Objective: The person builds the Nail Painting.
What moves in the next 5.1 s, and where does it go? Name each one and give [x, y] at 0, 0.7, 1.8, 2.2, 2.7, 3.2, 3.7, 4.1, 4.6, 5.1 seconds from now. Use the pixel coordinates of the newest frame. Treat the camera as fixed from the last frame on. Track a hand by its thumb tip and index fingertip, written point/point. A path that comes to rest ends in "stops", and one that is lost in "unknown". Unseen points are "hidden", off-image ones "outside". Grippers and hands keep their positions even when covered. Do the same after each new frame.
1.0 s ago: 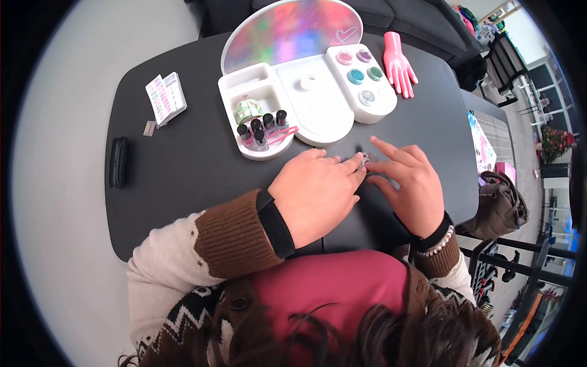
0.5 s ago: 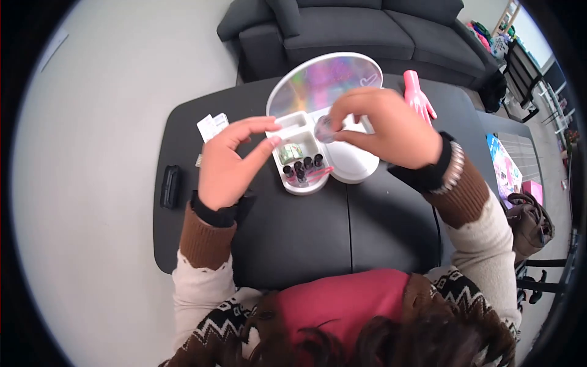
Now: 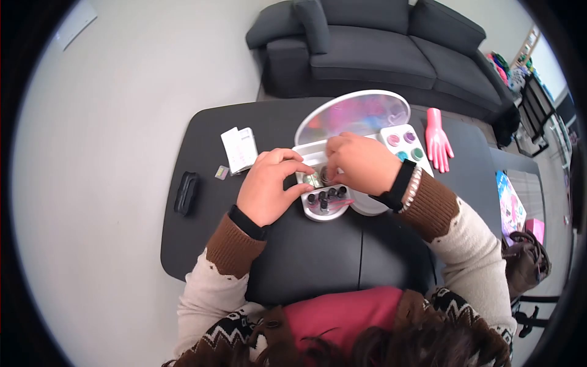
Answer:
white plastic compartment box: [247, 147] [265, 145] [292, 125] [311, 138] [317, 138] [313, 138] stops
clear packet of nail adhesive tabs: hidden hidden [278, 157] [278, 157] [268, 154] [295, 143] [310, 147] [313, 151] [316, 155] [328, 154]
colorful nail sticker sheet: [232, 147] [253, 141] [259, 173] [262, 187] [262, 187] [253, 191] [246, 194] [251, 192] [257, 202] [283, 172]
left hand: [306, 184]/[308, 167] [272, 151]/[237, 131] [302, 139]/[260, 94] [260, 142]/[244, 124] [272, 164]/[257, 135] [294, 162]/[271, 121] [242, 191]/[235, 176] [246, 196]/[245, 177] [254, 196]/[250, 188] [274, 165]/[271, 164]
right hand: [338, 178]/[337, 175] [366, 147]/[357, 130] [316, 121]/[311, 103] [332, 127]/[324, 114] [340, 122]/[336, 112] [314, 138]/[312, 129] [329, 137]/[328, 133] [331, 144]/[329, 141] [327, 150]/[319, 137] [324, 159]/[321, 144]

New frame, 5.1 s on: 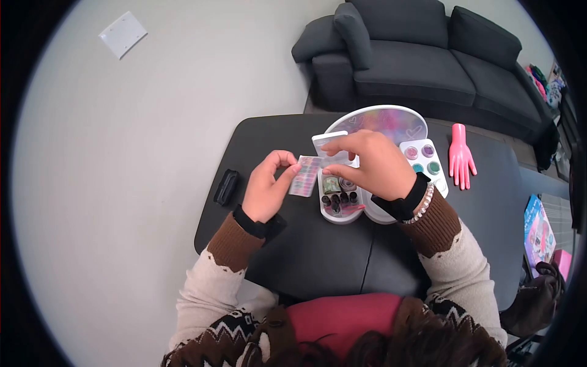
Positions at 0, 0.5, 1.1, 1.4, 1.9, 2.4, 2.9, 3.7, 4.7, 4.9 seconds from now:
colorful nail sticker sheet: [305, 175] [338, 156] stops
tiny card of nail gems: [259, 173] [260, 174] [272, 178] [281, 190] [324, 164] hidden hidden hidden hidden hidden
pink plastic practice hand: [460, 156] [460, 156] [460, 156] [460, 156] [460, 156] [458, 152] [431, 159] [381, 166] [384, 177] [384, 177]
left hand: [296, 168]/[295, 167] [268, 176]/[257, 164] [272, 180]/[265, 166] [278, 190]/[275, 187] [320, 164]/[318, 163] [313, 157]/[307, 161] [280, 150]/[299, 146] [289, 161]/[308, 157] [277, 169]/[303, 169] [253, 163]/[264, 183]
right hand: [331, 164]/[331, 152] [351, 142]/[351, 142] [348, 147]/[346, 136] [347, 145]/[349, 126] [362, 145]/[372, 127] [451, 158]/[470, 142] [438, 155]/[427, 131] [372, 186]/[384, 153] [455, 190]/[446, 181] [482, 196]/[469, 192]

